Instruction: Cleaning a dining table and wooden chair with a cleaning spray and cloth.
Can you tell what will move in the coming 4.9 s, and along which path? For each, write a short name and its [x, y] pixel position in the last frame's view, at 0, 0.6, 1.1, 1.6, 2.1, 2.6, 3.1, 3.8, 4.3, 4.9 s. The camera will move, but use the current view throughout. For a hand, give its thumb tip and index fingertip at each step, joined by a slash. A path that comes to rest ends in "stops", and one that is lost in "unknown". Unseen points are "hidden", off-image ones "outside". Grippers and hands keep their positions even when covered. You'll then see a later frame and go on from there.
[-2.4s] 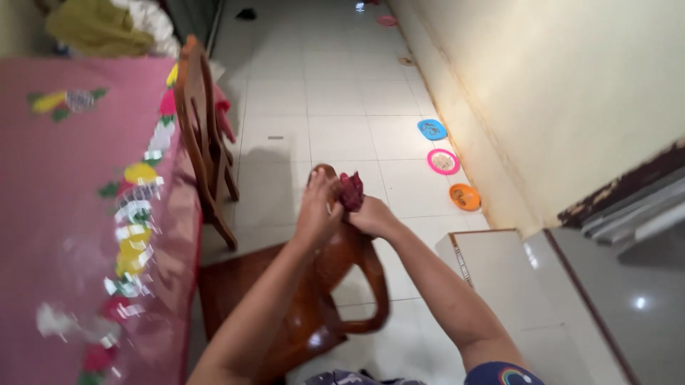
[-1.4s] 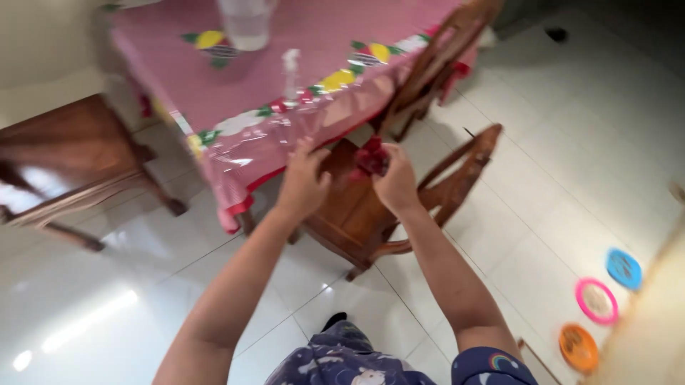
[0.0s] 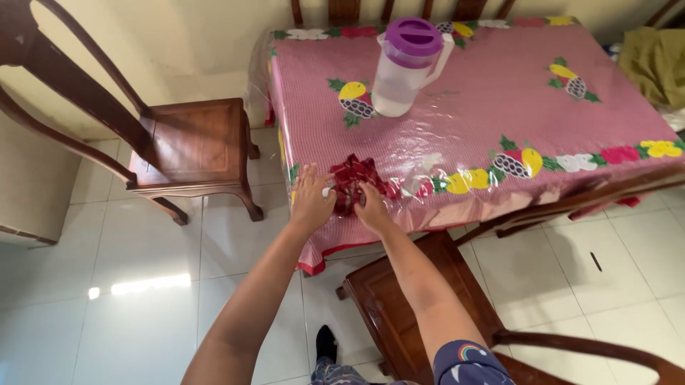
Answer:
red checkered cloth: [355, 180] [338, 180] stops
wooden chair: [471, 326] [471, 326] [471, 326] [460, 345] [466, 348] [451, 305] [434, 272] [429, 230] [436, 218] [417, 220]
left hand: [333, 191]/[332, 173] [367, 317]/[371, 292] outside/[459, 369] outside outside [529, 337]/[508, 347] [478, 263]/[460, 273] [450, 192]/[436, 202] [453, 173]/[441, 184] [361, 170]/[364, 160]
right hand: [355, 207]/[362, 182] [430, 300]/[439, 256] outside outside outside [592, 322]/[577, 325] [540, 255]/[530, 262] [501, 182]/[495, 190] [499, 163]/[494, 173] [463, 159]/[469, 145]

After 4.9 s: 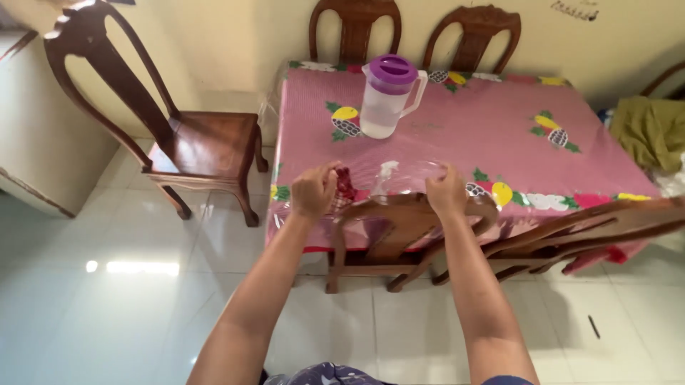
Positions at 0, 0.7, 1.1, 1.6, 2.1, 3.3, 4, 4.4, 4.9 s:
red checkered cloth: [342, 189] [342, 189] [342, 189] [310, 195] [331, 148] [335, 104] [379, 88] [306, 68] [290, 84]
left hand: [332, 173]/[337, 166] [278, 154]/[282, 132] [288, 123]/[292, 106] [310, 129]/[318, 117] [282, 114]/[290, 105] [302, 78]/[304, 69] [315, 70]/[317, 65] [291, 46]/[294, 39] [280, 50]/[286, 44]
right hand: [427, 182]/[436, 172] [325, 169]/[371, 159] [333, 163]/[364, 147] [292, 174]/[311, 159] [312, 121]/[332, 117] [322, 85]/[343, 82] [369, 72]/[384, 69] [296, 56]/[306, 53] [279, 75]/[289, 65]

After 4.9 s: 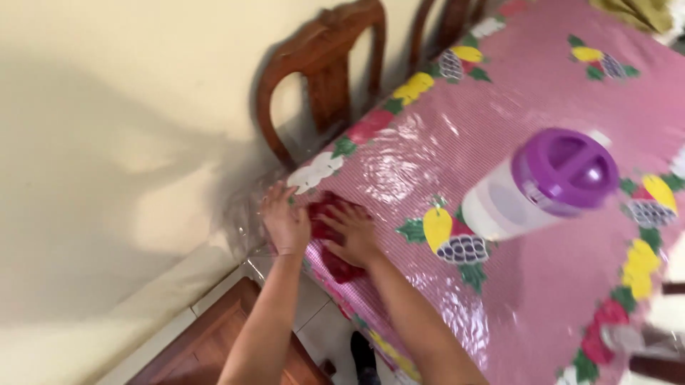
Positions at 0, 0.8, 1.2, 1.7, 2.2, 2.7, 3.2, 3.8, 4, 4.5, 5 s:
red checkered cloth: [338, 235] [424, 175] [366, 165] [390, 231] [514, 320] [510, 324] [511, 312] stops
clear pitcher with purple lid: [538, 185] [538, 185] [538, 185] [538, 185] [538, 185] [538, 185] [546, 183] [572, 126] [584, 109] [584, 106] [594, 106]
left hand: [292, 206]/[290, 185] [350, 197]/[342, 179] [340, 194]/[332, 176] [362, 211]/[365, 193] [461, 273]/[466, 256] [501, 227]/[498, 201] [523, 211]/[507, 171] [547, 151]/[536, 119] [556, 136]/[547, 105] [553, 129]/[543, 100] [546, 163]/[540, 134]
right hand: [325, 245]/[320, 214] [416, 166]/[435, 147] [358, 165]/[364, 137] [389, 235]/[391, 207] [519, 318]/[547, 303] [517, 315]/[547, 305] [525, 224]/[578, 208] [557, 166]/[600, 152] [568, 145]/[605, 137] [570, 146]/[604, 133] [566, 211]/[573, 192]

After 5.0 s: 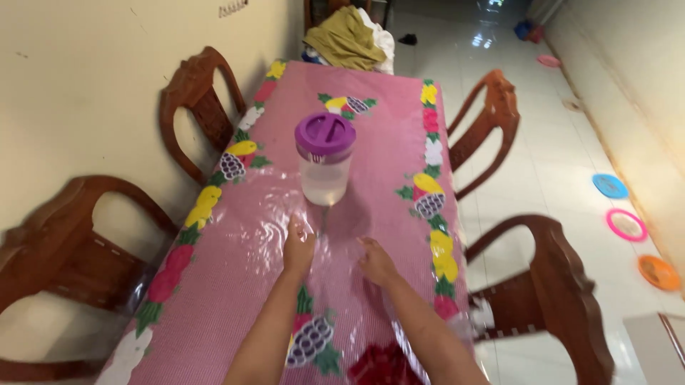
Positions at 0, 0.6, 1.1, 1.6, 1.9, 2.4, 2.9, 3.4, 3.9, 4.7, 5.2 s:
red checkered cloth: [383, 366] outside [381, 314] [278, 255] [250, 290] [328, 289] [232, 277] outside [282, 350] outside outside
left hand: [313, 234]/[295, 211] [286, 370]/[265, 340] [246, 365]/[234, 345] [237, 351]/[225, 330] [236, 356]/[223, 337] [215, 374]/[198, 358] outside outside outside outside outside
right hand: [361, 258]/[358, 236] outside [362, 332]/[377, 299] [259, 274]/[265, 243] [246, 314]/[236, 287] [319, 308]/[316, 279] [220, 294]/[224, 260] outside [274, 351]/[277, 315] outside outside

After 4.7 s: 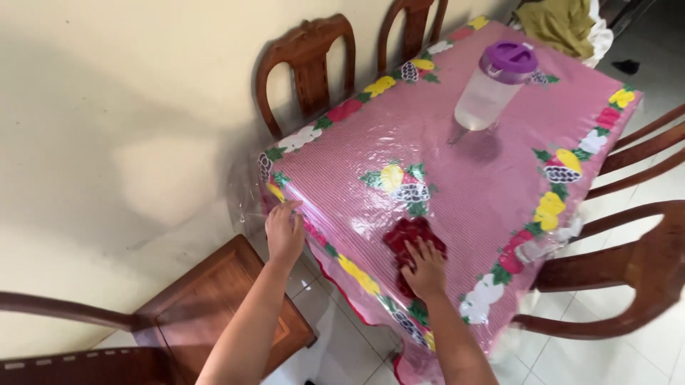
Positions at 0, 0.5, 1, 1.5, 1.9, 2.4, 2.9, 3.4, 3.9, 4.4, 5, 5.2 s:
red checkered cloth: [413, 250] [462, 298] [476, 296] stops
small clear spray bottle: [547, 242] [547, 242] [547, 242] [545, 242] [426, 231] [301, 330] [287, 341] [294, 356] [320, 344] [331, 312] [491, 216] [514, 222]
left hand: [298, 215]/[300, 203] [356, 268]/[355, 253] [419, 277]/[416, 258] [422, 268]/[419, 248] [323, 272]/[314, 254] outside outside outside outside outside/[179, 375] [362, 266]/[347, 239] [411, 248]/[399, 221]
right hand: [402, 269]/[405, 241] [443, 304]/[447, 275] [524, 276]/[564, 265] [537, 244]/[576, 231] [422, 224]/[430, 202] [261, 312]/[270, 323] [240, 330]/[252, 340] [242, 349]/[254, 354] [273, 325]/[289, 336] [306, 292]/[301, 280] [482, 198]/[500, 181] [503, 205]/[520, 191]

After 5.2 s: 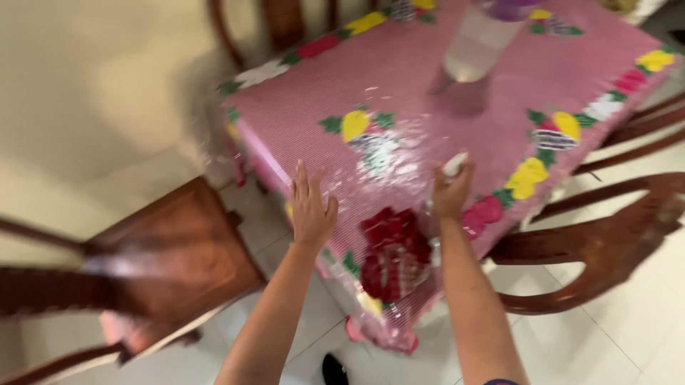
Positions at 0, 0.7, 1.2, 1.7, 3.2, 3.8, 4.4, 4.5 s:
red checkered cloth: [394, 253] [394, 253] [394, 253] [310, 222] [154, 182] [146, 254] [80, 237] [84, 246]
small clear spray bottle: [445, 182] [461, 191] [457, 174] [457, 174] hidden hidden hidden hidden
left hand: [329, 195]/[318, 166] [367, 189]/[360, 161] [350, 192]/[339, 164] [224, 231]/[201, 209] [164, 255]/[143, 245] [130, 289]/[101, 288] [142, 286]/[111, 292] [144, 287]/[112, 293]
right hand: [436, 162]/[460, 150] [443, 175]/[489, 176] [420, 199]/[458, 192] [310, 223]/[310, 207] [154, 194]/[144, 179] [165, 270]/[141, 268] [86, 254]/[71, 239] [90, 266]/[71, 252]

